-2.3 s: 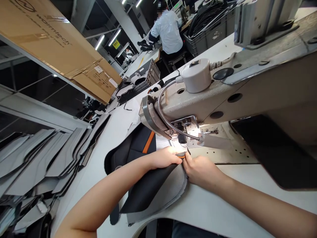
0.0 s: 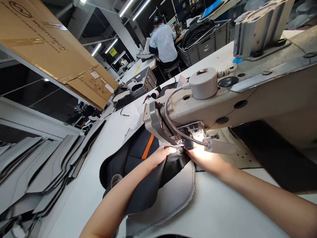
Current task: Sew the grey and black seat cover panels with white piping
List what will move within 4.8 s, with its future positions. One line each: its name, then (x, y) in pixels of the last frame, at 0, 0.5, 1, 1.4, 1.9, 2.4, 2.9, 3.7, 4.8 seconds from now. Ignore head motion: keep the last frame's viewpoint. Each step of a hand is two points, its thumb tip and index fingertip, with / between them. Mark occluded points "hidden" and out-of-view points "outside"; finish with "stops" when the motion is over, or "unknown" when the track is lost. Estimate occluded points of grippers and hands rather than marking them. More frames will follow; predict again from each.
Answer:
left hand: (177, 151)/(180, 150) (183, 171)/(191, 163) (185, 170)/(190, 165) (186, 165)/(190, 162) (166, 171)/(177, 164) (181, 169)/(180, 175) (173, 166)/(183, 168) (185, 183)/(187, 158) (183, 170)/(189, 165)

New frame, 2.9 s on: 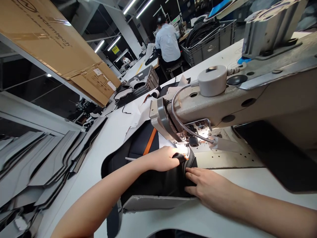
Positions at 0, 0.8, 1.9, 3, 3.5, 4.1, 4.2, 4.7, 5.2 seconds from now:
left hand: (176, 163)/(185, 165) (188, 179)/(190, 156) (186, 167)/(191, 163) (186, 164)/(185, 153) (188, 161)/(188, 158) (187, 158)/(190, 156) (187, 164)/(191, 160) (183, 162)/(187, 150) (164, 157)/(169, 157)
right hand: (196, 192)/(190, 193) (192, 198)/(185, 196) (183, 192)/(174, 183) (190, 188)/(181, 177) (186, 188)/(178, 176) (184, 191)/(175, 183) (182, 198)/(179, 196) (194, 194)/(184, 184) (193, 196)/(180, 189)

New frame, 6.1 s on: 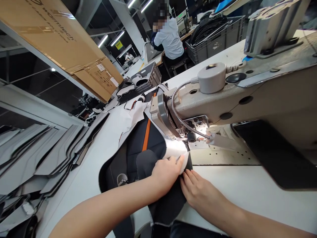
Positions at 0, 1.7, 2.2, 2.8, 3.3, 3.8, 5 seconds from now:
black and grey seat cover with orange stripe: (146, 159) (147, 156) (146, 163) (142, 162) (144, 158) (144, 151) (146, 143)
left hand: (173, 168)/(182, 157) (176, 166)/(171, 158) outside (191, 173)/(192, 172) (180, 178)/(190, 172) (174, 159)/(185, 154) (181, 143)/(182, 142)
right hand: (188, 191)/(181, 178) (183, 184)/(186, 180) (188, 210)/(166, 206) (179, 220)/(166, 201) (181, 210)/(166, 197) (180, 194)/(170, 181) (180, 186)/(176, 171)

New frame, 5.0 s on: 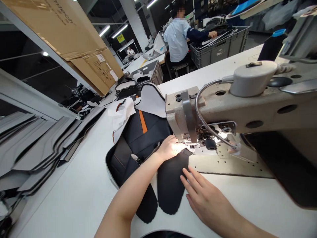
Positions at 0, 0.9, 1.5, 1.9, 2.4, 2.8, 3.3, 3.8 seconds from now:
black and grey seat cover with orange stripe: (149, 144) (141, 144) (143, 145) (111, 187) (126, 178) (136, 181) (136, 182) (144, 201)
left hand: (186, 147)/(186, 146) (177, 137)/(177, 131) (165, 144)/(159, 137) (116, 181)/(114, 191) (153, 164)/(153, 174) (166, 163)/(166, 179) (152, 165)/(160, 174) (175, 197)/(187, 200)
right hand: (185, 194)/(181, 177) (186, 204)/(177, 202) (194, 216)/(183, 217) (178, 188)/(175, 191) (185, 185)/(180, 190) (177, 189)/(184, 198) (180, 179)/(176, 178) (187, 176)/(178, 172)

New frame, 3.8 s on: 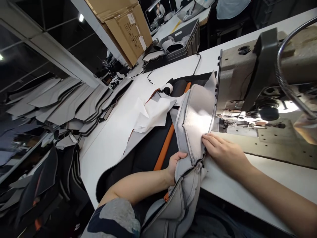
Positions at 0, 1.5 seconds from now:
black and grey seat cover with orange stripe: (166, 153) (174, 141)
left hand: (195, 156)/(204, 163) (217, 134)/(217, 131)
right hand: (211, 144)/(201, 140) (236, 150)/(219, 143)

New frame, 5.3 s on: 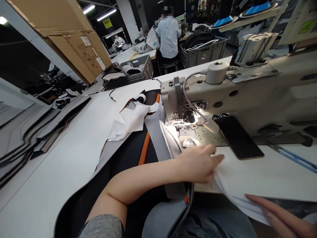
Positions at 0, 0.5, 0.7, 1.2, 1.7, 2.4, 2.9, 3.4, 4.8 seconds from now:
black and grey seat cover with orange stripe: (141, 161) (141, 161) (141, 161) (142, 155) (142, 152) (141, 159) (146, 160) stops
white piping strip: (229, 190) (241, 184) (221, 180) (196, 168) (193, 165) (191, 169) (196, 170) (192, 169) (195, 171)
left hand: (211, 168)/(221, 157) (196, 156)/(198, 160) (185, 151)/(187, 155) (182, 151)/(179, 140) (182, 151)/(179, 144) (173, 147)/(177, 138) (180, 148)/(188, 140) (175, 144)/(175, 140) (176, 145)/(177, 139)

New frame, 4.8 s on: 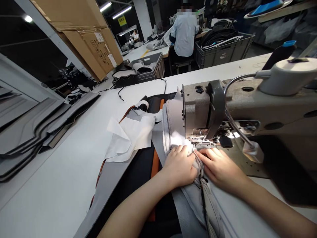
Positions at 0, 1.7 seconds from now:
black and grey seat cover with orange stripe: (154, 172) (149, 166)
white piping strip: (219, 208) (228, 227)
left hand: (193, 165)/(194, 157) (186, 154)/(190, 153)
right hand: (204, 163)/(195, 154) (191, 193)/(190, 196)

